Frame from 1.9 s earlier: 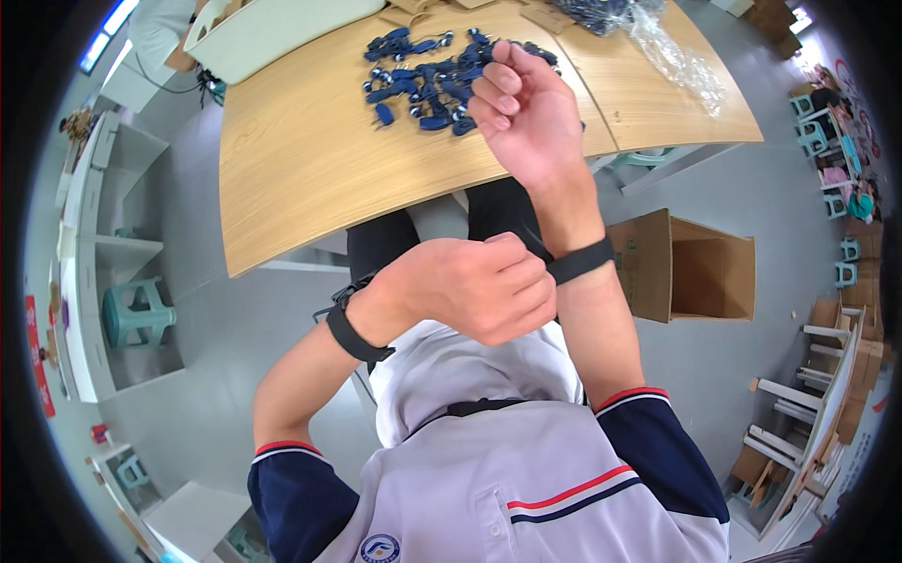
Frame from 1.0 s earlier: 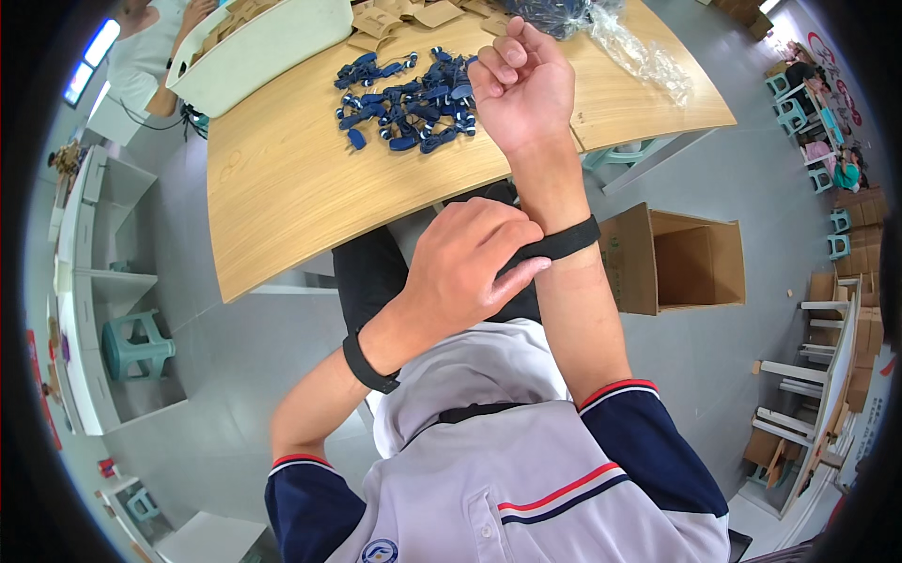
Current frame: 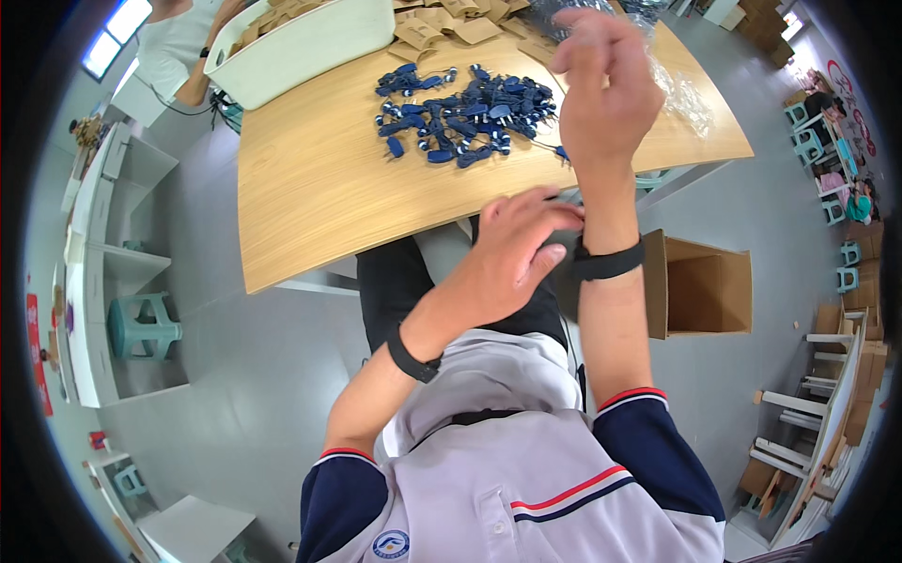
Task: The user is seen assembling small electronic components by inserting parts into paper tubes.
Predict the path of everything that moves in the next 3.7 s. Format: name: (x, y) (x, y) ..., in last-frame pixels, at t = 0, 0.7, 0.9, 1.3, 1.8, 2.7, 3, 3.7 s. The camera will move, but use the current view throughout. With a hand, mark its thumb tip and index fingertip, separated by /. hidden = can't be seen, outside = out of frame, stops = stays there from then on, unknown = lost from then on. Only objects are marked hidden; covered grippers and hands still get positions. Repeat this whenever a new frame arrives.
brown kraft paper sleeve: (537, 52) (537, 52) (537, 52) (537, 52) (540, 35) (333, 189) (316, 197) (316, 197)
left hand: (563, 251)/(575, 227) (100, 262)/(114, 222) (127, 456)/(138, 307) (94, 284)/(137, 198) (366, 84)/(369, 73) (353, 215)/(323, 165) (357, 188)/(335, 140) (409, 75)/(418, 76)
right hand: (580, 31)/(566, 23) (652, 113)/(640, 93) (499, 95)/(494, 83) (509, 47)/(514, 45) (542, 51)/(545, 44) (426, 131)/(428, 117) (446, 79)/(441, 70) (442, 42)/(443, 13)

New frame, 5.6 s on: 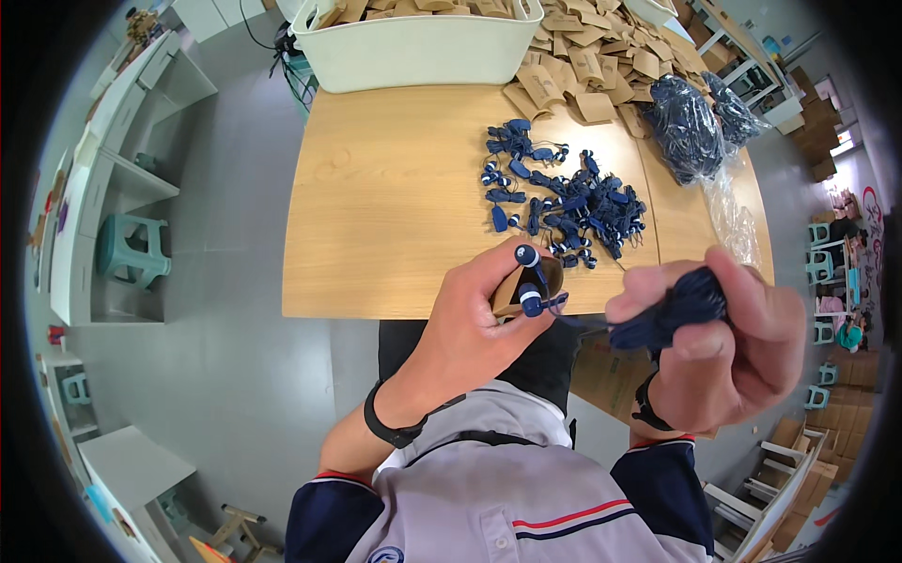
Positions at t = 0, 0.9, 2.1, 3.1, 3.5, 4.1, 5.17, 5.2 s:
brown kraft paper sleeve: (519, 291) (505, 322) (506, 300) (503, 256) (572, 232) (575, 285) (559, 332) (563, 328)
coiled blue earphones: (674, 310) (546, 323) (521, 289) hidden hidden hidden hidden hidden
left hand: (557, 302)/(545, 268) (557, 342)/(556, 306) (546, 313)/(545, 292) (494, 228)/(541, 223) (558, 280)/(567, 248) (538, 334)/(557, 327) (570, 341)/(559, 264) (571, 341)/(556, 258)
right hand: (681, 340)/(712, 257) (578, 330)/(577, 306) (540, 293)/(523, 267) (510, 309)/(511, 278) (586, 281)/(582, 270) (583, 279)/(536, 273) (529, 345)/(530, 328) (529, 340)/(531, 324)

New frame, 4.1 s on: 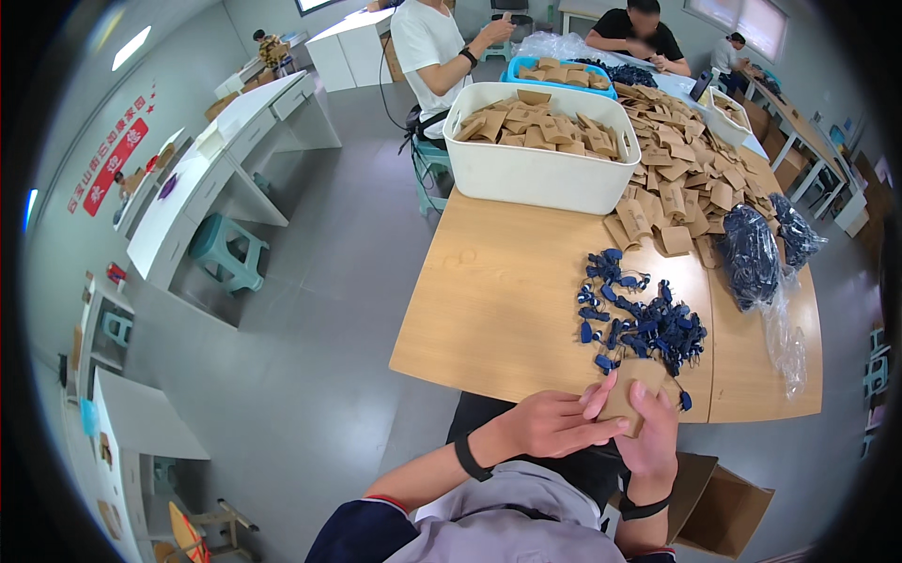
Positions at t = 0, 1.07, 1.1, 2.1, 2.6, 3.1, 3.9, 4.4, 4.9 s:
brown kraft paper sleeve: (633, 393) (614, 431) (619, 428) (600, 392) (618, 355) (624, 411) (617, 432) hidden hidden
left hand: (597, 428)/(612, 421) (620, 435)/(624, 375) (621, 435)/(622, 369) (599, 388)/(614, 352) (605, 371)/(610, 360) (606, 392)/(621, 395) (598, 449)/(644, 398) (587, 177)/(581, 121) (650, 491)/(674, 452)
right hand: (638, 384)/(605, 377) (587, 437)/(591, 423) (588, 433)/(592, 421) (612, 395)/(616, 386) (606, 382)/(618, 368) (604, 413)/(608, 387) (652, 429)/(578, 425) (678, 370)/(669, 386) (762, 338)/(763, 360)

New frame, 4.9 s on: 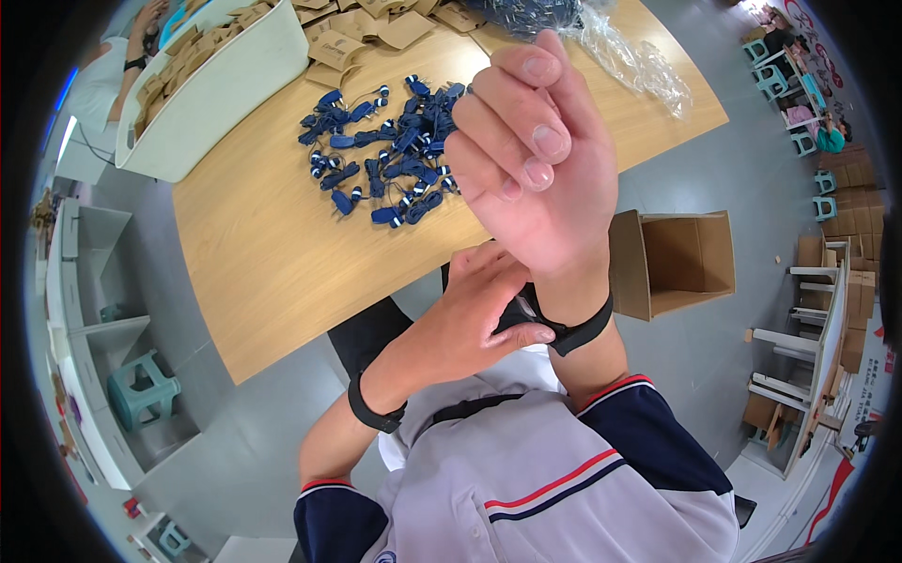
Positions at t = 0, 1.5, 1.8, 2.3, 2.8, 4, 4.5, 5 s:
brown kraft paper sleeve: (334, 51) (334, 51) (334, 51) (334, 51) (340, 44) (355, 283) (362, 285) (335, 270)
coiled blue earphones: hidden (340, 102) (325, 123) (450, 130) (536, 112) (341, 268) hidden hidden
left hand: (547, 332)/(544, 267) (292, 237)/(281, 217) (339, 155)/(348, 134) (369, 133)/(375, 120) (361, 84)/(344, 68) (448, 270)/(432, 207) (422, 285)/(428, 267) (386, 269)/(403, 260)
right hand: (547, 47)/(553, 73) (337, 95)/(329, 88) (340, 71)/(330, 55) (452, 139)/(438, 128) (530, 119)/(542, 82) (373, 250)/(332, 212) (398, 286)/(348, 266) (395, 271)/(359, 246)

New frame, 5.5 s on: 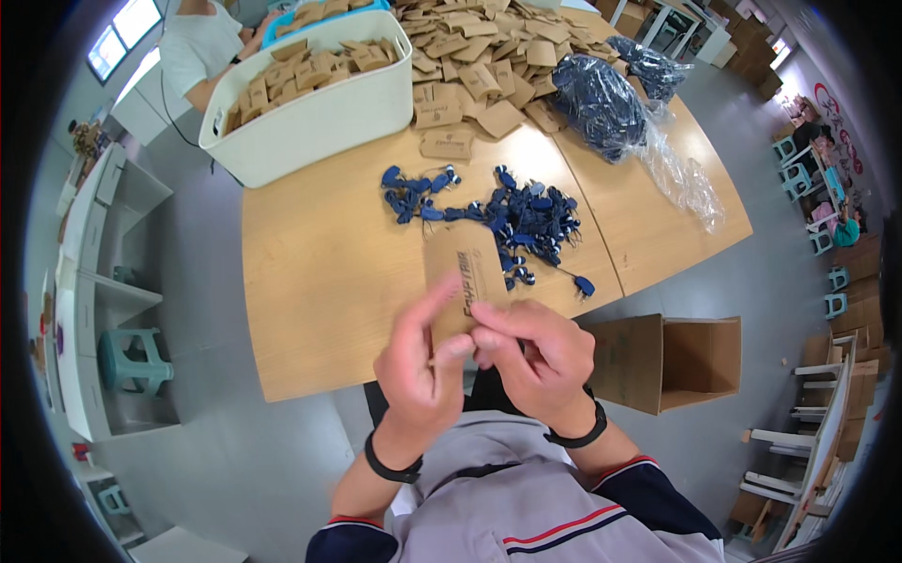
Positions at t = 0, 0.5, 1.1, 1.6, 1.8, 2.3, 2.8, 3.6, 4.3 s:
brown kraft paper sleeve: (464, 281) (473, 303) (495, 340) (496, 333) (506, 375) (511, 317) (495, 347) (467, 283) (497, 402)
left hand: (463, 328)/(443, 280) (470, 372)/(481, 362) (474, 337)/(469, 333) (477, 335)/(467, 312) (512, 367)/(501, 289) (503, 348)/(501, 348) (475, 378)/(495, 307) (449, 315)/(449, 293) (505, 383)/(522, 372)
right hand: (479, 326)/(477, 303) (483, 357)/(484, 274) (455, 349)/(459, 325) (476, 338)/(470, 298) (489, 376)/(469, 351) (492, 336)/(489, 282) (504, 328)/(501, 316) (462, 323)/(466, 306) (508, 439)/(485, 406)

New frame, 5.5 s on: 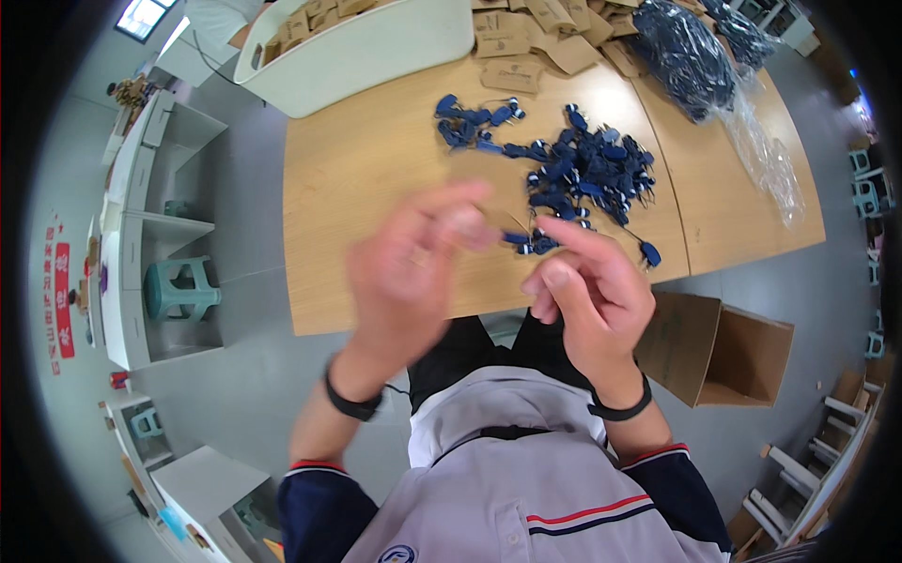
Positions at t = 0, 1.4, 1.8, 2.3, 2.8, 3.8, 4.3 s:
small bunch of kraft paper sleeves: (509, 63) (509, 63) (509, 63) (514, 62) (509, 105) (513, 132) (513, 132)
left hand: (460, 215)/(469, 191) (177, 556)/(168, 534) (469, 255)/(463, 211) (453, 275)/(441, 228) (439, 215)/(435, 182) (512, 180)/(531, 150) (517, 218)/(528, 203)
right hand: (547, 265)/(542, 233) (441, 51)/(439, 41) (490, 71)/(496, 54) (515, 92)/(505, 29) (526, 121)/(519, 61) (562, 173)/(547, 140) (628, 158)/(603, 135)

